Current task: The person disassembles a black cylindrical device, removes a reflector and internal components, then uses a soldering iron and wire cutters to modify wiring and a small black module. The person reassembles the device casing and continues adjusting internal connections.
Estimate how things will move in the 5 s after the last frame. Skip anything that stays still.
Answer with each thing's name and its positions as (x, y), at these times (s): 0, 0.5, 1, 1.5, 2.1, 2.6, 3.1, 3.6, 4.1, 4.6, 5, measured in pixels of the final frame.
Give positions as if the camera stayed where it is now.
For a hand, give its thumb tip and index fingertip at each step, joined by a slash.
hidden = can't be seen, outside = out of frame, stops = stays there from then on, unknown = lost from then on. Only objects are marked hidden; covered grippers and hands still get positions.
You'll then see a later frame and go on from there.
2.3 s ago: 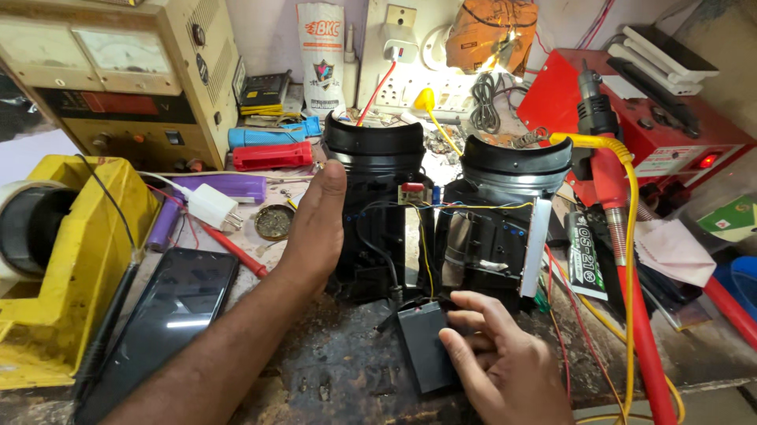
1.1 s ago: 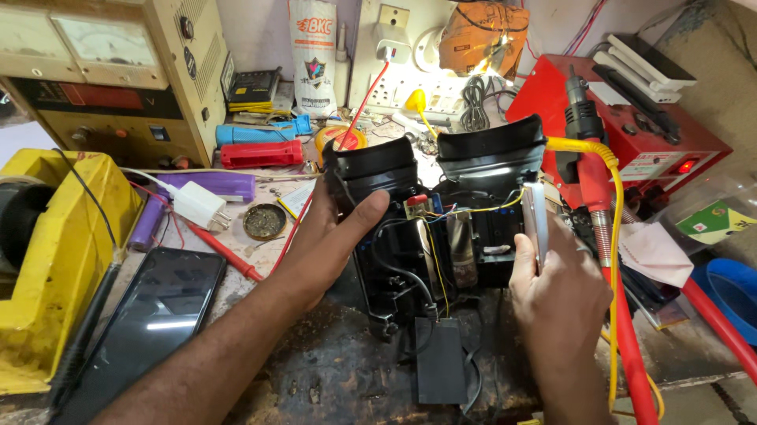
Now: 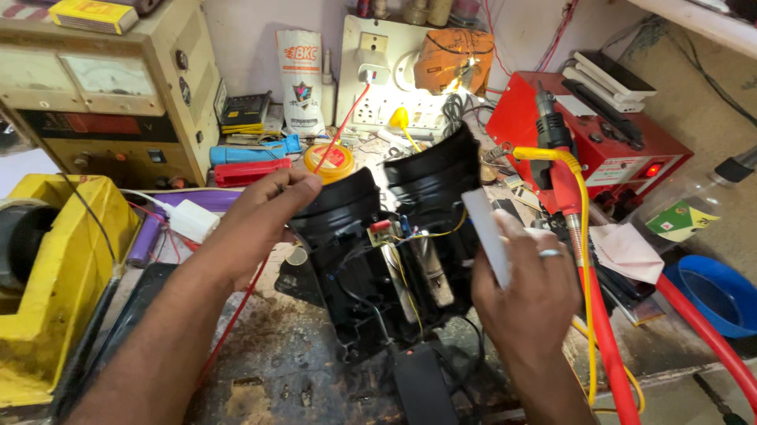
opened black torch casing: (396, 248) (417, 293) (434, 301) (414, 300) (400, 257) (395, 238) (391, 208) stops
black rectangular battery: (422, 385) (422, 385) (422, 385) (422, 385) (422, 385) (460, 337) (448, 247) (413, 235) (437, 256) (428, 253) (436, 254)
silver cone reflector: hidden hidden (435, 227) (405, 157) (372, 193) (366, 188) stops
left hand: (311, 182)/(321, 189) (382, 198)/(368, 175) (422, 254)/(436, 221) (393, 152)/(377, 137) (363, 198)/(343, 191) (442, 332)/(411, 286) (399, 315)/(406, 250) (409, 241)/(403, 211) (385, 242)/(390, 232) (402, 263)/(400, 244) (402, 256)/(398, 248)
right hand: (493, 244)/(506, 213) (507, 286)/(526, 246) (521, 290)/(539, 247) (495, 264)/(503, 230) (447, 213)/(467, 173) (446, 368)/(468, 303) (446, 286)/(468, 222) (455, 259)/(414, 225) (437, 289)/(429, 251) (437, 283)/(433, 252) (443, 288)/(436, 253)

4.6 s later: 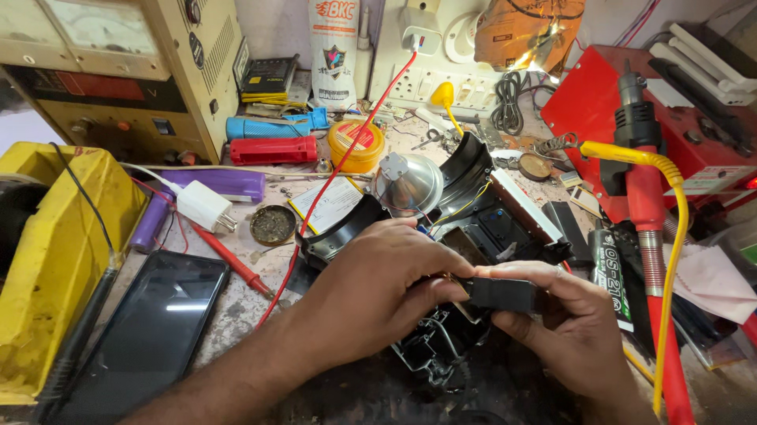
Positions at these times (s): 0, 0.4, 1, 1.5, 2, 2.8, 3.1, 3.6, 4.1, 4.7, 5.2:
black rectangular battery: (502, 295) (505, 292) (503, 295) (510, 285) (501, 297) (505, 290) (525, 288) (521, 302) (511, 297) (507, 299) (499, 296)
left hand: (461, 301)/(461, 274) (461, 291)/(456, 279) (455, 292)/(467, 275) (457, 269)/(457, 258) (475, 299)/(451, 284) (474, 303)/(481, 237) (383, 209)/(392, 189) (396, 254)/(409, 226) (401, 287)/(419, 220) (459, 260)/(396, 211) (448, 248)/(391, 198)
right hand: (494, 317)/(492, 276) (498, 320)/(492, 274) (499, 320)/(484, 276) (489, 309)/(501, 266) (487, 309)/(498, 276) (484, 318)/(507, 273) (521, 281)/(524, 241) (515, 294)/(513, 252) (503, 304)/(502, 253) (491, 316)/(489, 261) (489, 319)/(486, 263)

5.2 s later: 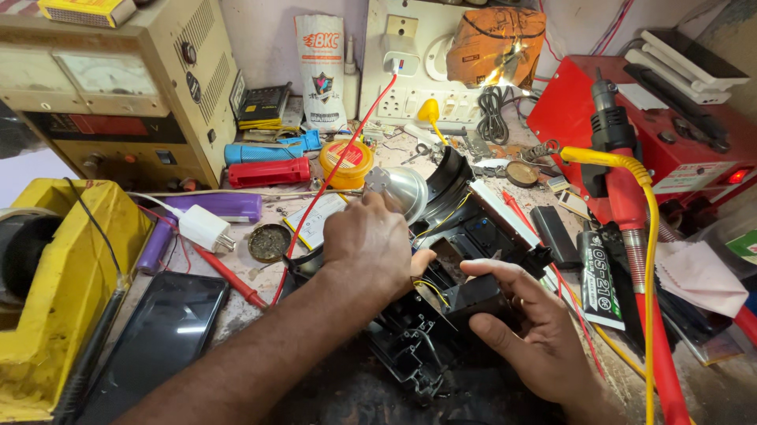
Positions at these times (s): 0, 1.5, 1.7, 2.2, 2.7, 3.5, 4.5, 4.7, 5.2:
opened black torch casing: (423, 277) (423, 277) (423, 277) (423, 277) (423, 277) (423, 277) (418, 302) (419, 305) (423, 321)
black rectangular battery: (475, 300) (479, 307) (479, 307) (478, 308) (472, 310) (477, 312) (499, 289) (498, 285) (487, 296)
left hand: (433, 259)/(378, 214) (397, 250)/(396, 237) (395, 253)/(401, 237) (398, 272)/(402, 240) (398, 272)/(407, 239) (392, 276)/(394, 246) (386, 300)/(412, 275) (386, 298)/(407, 271) (391, 308)/(411, 276)
right hand: (472, 324)/(468, 270) (472, 327)/(467, 272) (472, 328)/(469, 273) (443, 348)/(464, 259) (442, 336)/(460, 260) (441, 337)/(473, 255) (460, 313)/(490, 239) (459, 311)/(489, 238) (454, 323)/(476, 245)

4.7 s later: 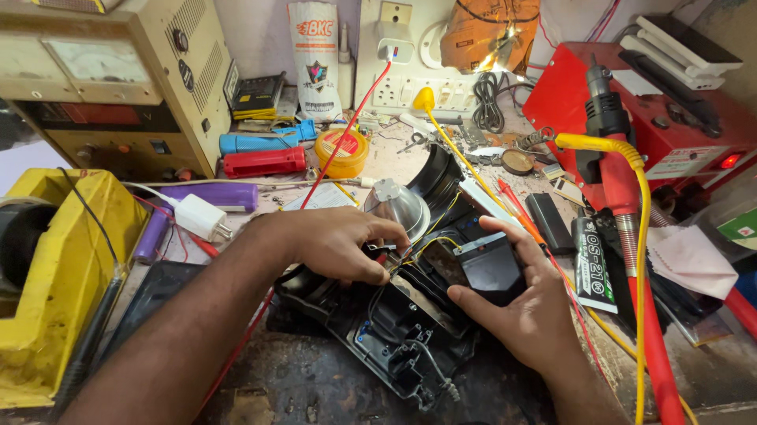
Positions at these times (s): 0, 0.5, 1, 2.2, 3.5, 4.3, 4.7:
black rectangular battery: (491, 267) (480, 278) (475, 284) (472, 284) (488, 260) (480, 277) (483, 271)
left hand: (381, 282)/(402, 256) (386, 291)/(406, 261) (385, 300)/(398, 260) (384, 293)/(402, 253) (450, 260)/(439, 211) (457, 262)/(437, 259) (445, 251)/(440, 256)
right hand: (453, 293)/(482, 221) (448, 305)/(469, 229) (444, 312)/(461, 234) (447, 311)/(461, 234) (479, 280)/(500, 219) (472, 287)/(481, 254) (473, 287)/(482, 251)

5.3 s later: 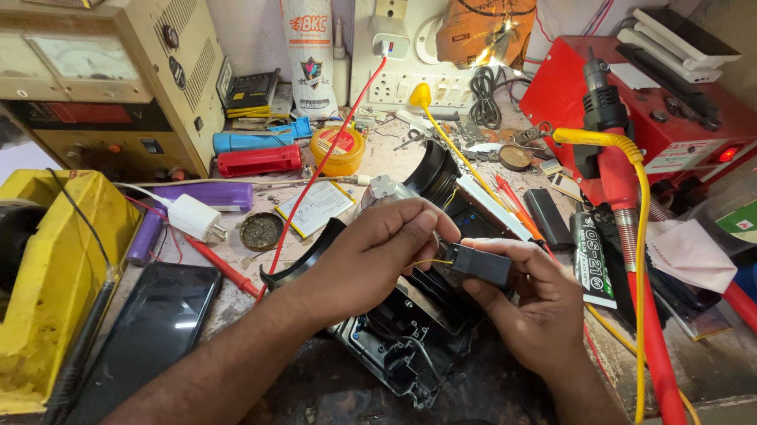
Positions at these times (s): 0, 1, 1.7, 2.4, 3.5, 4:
black rectangular battery: (480, 266) (486, 260) (482, 271) (496, 247) (467, 268) (464, 274)
left hand: (432, 216)/(452, 243) (446, 264)/(444, 235) (434, 251)/(437, 243) (445, 243)/(453, 221) (429, 210)/(434, 200) (451, 269)/(445, 239)
right hand: (466, 286)/(476, 246) (473, 277)/(487, 241) (470, 281)/(488, 240) (485, 262)/(515, 233) (456, 282)/(485, 238) (444, 292)/(465, 255)

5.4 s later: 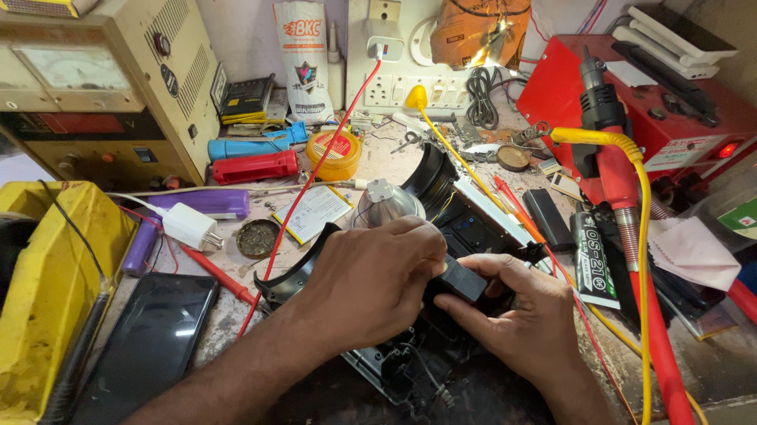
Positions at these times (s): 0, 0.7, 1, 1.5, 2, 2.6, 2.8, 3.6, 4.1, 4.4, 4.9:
black rectangular battery: (459, 283) (458, 265) (461, 266) (451, 263) (435, 280) (456, 259) (460, 263) (480, 265) (476, 270) stops
left hand: (428, 270)/(430, 258) (433, 227)/(430, 226) (438, 271)/(425, 252) (403, 191)/(409, 183) (410, 213)/(409, 220) (423, 250)/(421, 241) (429, 268)/(426, 252) (452, 293)/(456, 223) (403, 206)/(408, 192) (448, 267)/(445, 219) (432, 256)/(440, 228)
right hand: (442, 302)/(459, 263) (451, 289)/(465, 253) (449, 291)/(464, 254) (453, 285)/(473, 231) (439, 305)/(452, 260) (460, 281)/(472, 247) (456, 286)/(468, 248) (503, 254)/(517, 248) (582, 244)/(568, 253) (595, 234)/(588, 222) (573, 235)/(551, 229)

